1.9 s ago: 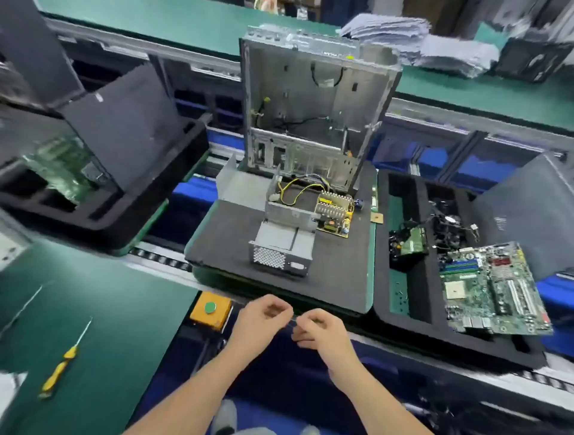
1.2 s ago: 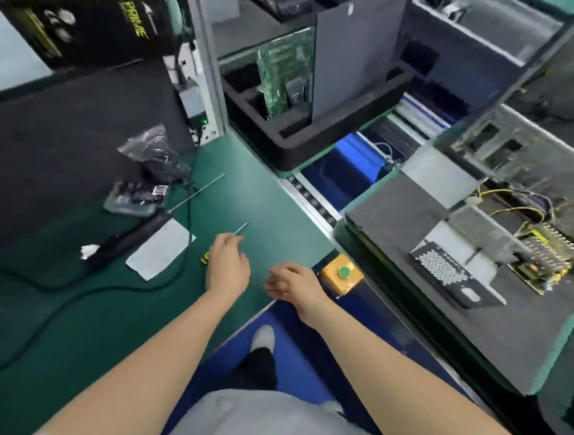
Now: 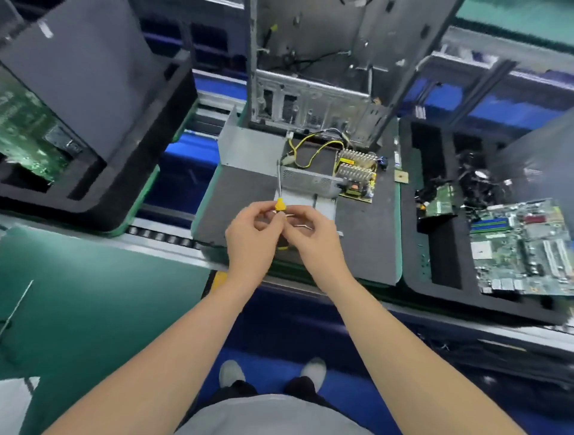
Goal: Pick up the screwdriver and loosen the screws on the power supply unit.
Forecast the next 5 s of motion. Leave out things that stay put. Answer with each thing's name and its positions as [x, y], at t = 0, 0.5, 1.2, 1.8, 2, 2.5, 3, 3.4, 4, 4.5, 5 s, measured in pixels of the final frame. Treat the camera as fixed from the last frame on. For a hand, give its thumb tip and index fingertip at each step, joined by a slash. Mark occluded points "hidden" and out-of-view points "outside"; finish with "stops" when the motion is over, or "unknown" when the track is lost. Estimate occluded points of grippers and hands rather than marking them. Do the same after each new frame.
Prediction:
yellow-handled screwdriver: [281, 208] [396, 222] [375, 235] [368, 237] stops
power supply circuit board with wires: [356, 175] [356, 175] [356, 175] [351, 171] [348, 173] [351, 178] [373, 168] [362, 161] [333, 184] [312, 188] [307, 195]
perforated metal power supply base: [309, 199] [309, 199] [309, 199] [310, 207] [308, 207] [315, 205] [324, 204] [329, 207] stops
left hand: [280, 216]/[281, 206] [378, 229]/[387, 214] [367, 238]/[373, 223] [331, 174]/[333, 166] [329, 175]/[324, 178] [329, 173]/[318, 176] [329, 171]/[321, 175] [362, 120]/[357, 137] [339, 164]/[349, 144] [320, 163]/[312, 162] [316, 163]/[309, 171]
right hand: [282, 223]/[283, 213] [383, 230]/[387, 221] [367, 241]/[375, 233] [350, 186]/[362, 147] [342, 191]/[353, 146] [349, 176]/[354, 148] [370, 162]/[375, 133] [366, 151]/[370, 119] [325, 120]/[336, 139] [354, 109]/[360, 130] [348, 169]/[350, 154]

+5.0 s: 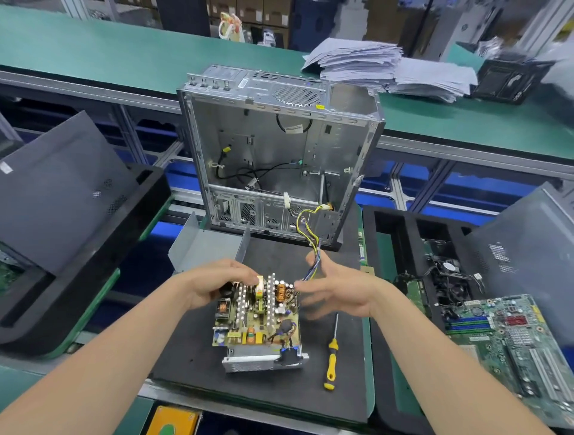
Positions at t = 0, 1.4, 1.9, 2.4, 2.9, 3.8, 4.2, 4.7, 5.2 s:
power supply circuit board with wires: [257, 313] [266, 323] [267, 325] [266, 324] [265, 324] [263, 322] [262, 322] [262, 325] [264, 328]
perforated metal power supply base: [263, 350] [263, 350] [263, 350] [263, 350] [262, 345] [261, 339] [260, 338] [258, 339] [261, 345]
left hand: [260, 285]/[260, 284] [258, 301]/[234, 300] [257, 303]/[233, 309] [254, 307]/[237, 307] [244, 347]/[244, 301] [239, 344]/[237, 299] [240, 347]/[238, 288] [239, 344]/[239, 287] [241, 351]/[245, 291]
right hand: [294, 291]/[300, 268] [297, 307]/[305, 281] [299, 312]/[309, 289] [297, 309]/[313, 292] [298, 311]/[311, 291] [301, 286]/[299, 288] [295, 283]/[293, 286] [292, 287]/[290, 290] [300, 291]/[302, 288]

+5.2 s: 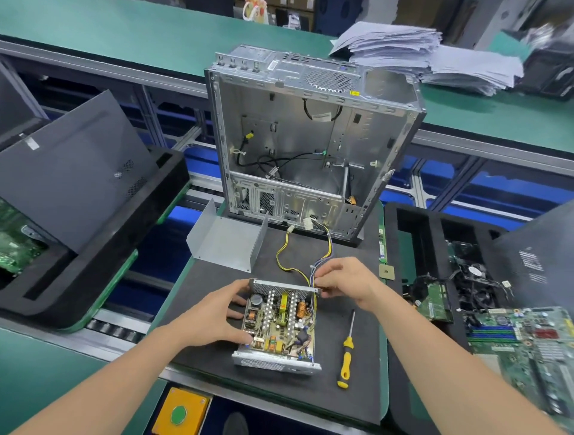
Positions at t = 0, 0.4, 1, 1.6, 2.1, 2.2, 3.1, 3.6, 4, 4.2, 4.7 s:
power supply circuit board with wires: [280, 321] [278, 321] [276, 320] [283, 309] [288, 309] [288, 309] [291, 315] stops
perforated metal power supply base: [278, 339] [277, 339] [276, 338] [283, 327] [284, 328] [284, 328] [286, 328] stops
left hand: [256, 342]/[262, 281] [254, 347]/[259, 282] [255, 351]/[257, 277] [264, 335]/[258, 268] [234, 309]/[283, 325] [242, 313]/[290, 331] [287, 296]/[296, 293] [372, 296]/[378, 295] [405, 330]/[415, 334] [401, 331]/[412, 335] [390, 318]/[403, 322]
right hand: [317, 285]/[319, 282] [298, 354]/[316, 346] [296, 350]/[312, 341] [314, 344]/[316, 329] [313, 343]/[314, 330] [313, 342]/[313, 331] [319, 313]/[323, 313] [374, 302]/[374, 305] [435, 346]/[429, 352] [429, 367]/[422, 361] [427, 374]/[416, 363]

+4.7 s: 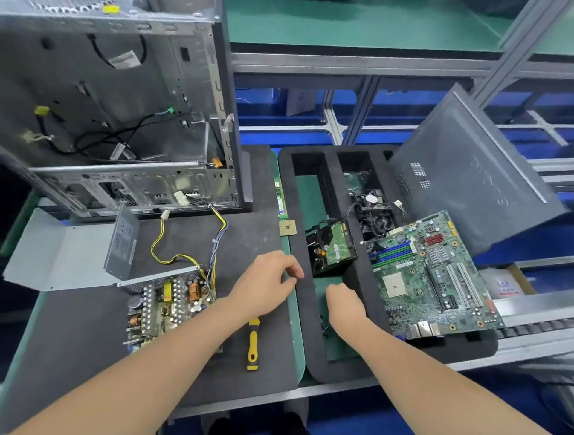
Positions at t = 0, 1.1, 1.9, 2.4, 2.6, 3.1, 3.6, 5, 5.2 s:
yellow-handled screwdriver: [254, 334] [254, 334] [254, 332] [209, 258] [208, 260] [220, 263] [219, 261] [200, 274] [209, 290]
perforated metal power supply base: [169, 320] [169, 320] [169, 320] [169, 320] [169, 320] [169, 320] [169, 320] [167, 338] [169, 339]
left hand: [290, 279]/[302, 279] [221, 252]/[231, 255] [195, 242]/[202, 247] [191, 239]/[198, 240] [183, 236]/[192, 237] [180, 235]/[188, 236] [179, 236]/[190, 239] [160, 336]/[159, 328] [158, 329]/[173, 329]
right hand: [346, 311]/[337, 304] [226, 252]/[224, 255] [247, 310]/[266, 318] [211, 256]/[208, 270] [210, 258]/[206, 272] [208, 254]/[208, 259] [207, 253]/[209, 251] [203, 274]/[212, 283] [197, 302]/[208, 294]

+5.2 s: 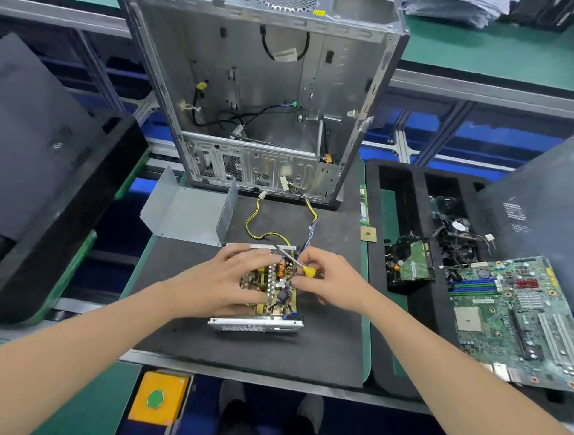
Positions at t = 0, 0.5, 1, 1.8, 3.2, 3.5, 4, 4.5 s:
yellow-handled screwdriver: [308, 271] [314, 273] [334, 268] [354, 248] [343, 236] [343, 237] [346, 243] [352, 260]
power supply circuit board with wires: [265, 286] [262, 286] [261, 287] [306, 299] [315, 292] stops
perforated metal power supply base: [258, 305] [259, 304] [260, 303] [320, 300] [315, 294] stops
left hand: [254, 293]/[265, 297] [248, 310]/[262, 296] [264, 245]/[250, 244] [281, 282]/[265, 275] [285, 257]/[306, 252] [289, 268]/[293, 258] [298, 262]/[299, 254] [295, 260]/[302, 260]
right hand: [293, 279]/[303, 274] [298, 290]/[309, 275] [315, 282]/[329, 272] [346, 250]/[346, 250] [332, 253]/[339, 238] [330, 252]/[338, 237] [343, 248]/[336, 244] [360, 264]/[352, 257]

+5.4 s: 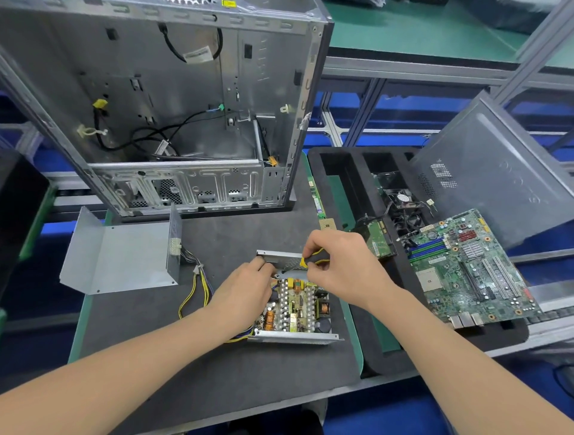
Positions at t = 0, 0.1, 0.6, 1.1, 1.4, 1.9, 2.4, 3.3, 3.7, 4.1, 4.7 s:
yellow-handled screwdriver: [306, 263] [305, 263] [298, 264] [296, 264] [295, 263] [289, 263] [286, 257] [292, 243] [286, 241] [286, 255] [294, 242]
left hand: [269, 276]/[276, 264] [270, 276]/[277, 263] [266, 281]/[274, 270] [267, 280]/[274, 269] [268, 281]/[273, 270] [267, 279]/[273, 269] [260, 276]/[274, 260] [285, 264]/[286, 256] [287, 264]/[288, 253] stops
right hand: [315, 265]/[308, 260] [312, 266]/[307, 261] [305, 266]/[300, 261] [301, 266]/[296, 261] [301, 266]/[295, 261] [296, 264]/[286, 257] [275, 256]/[283, 244] [283, 251]/[287, 239] [271, 247]/[291, 237] [268, 232]/[308, 242] [278, 248]/[300, 242]

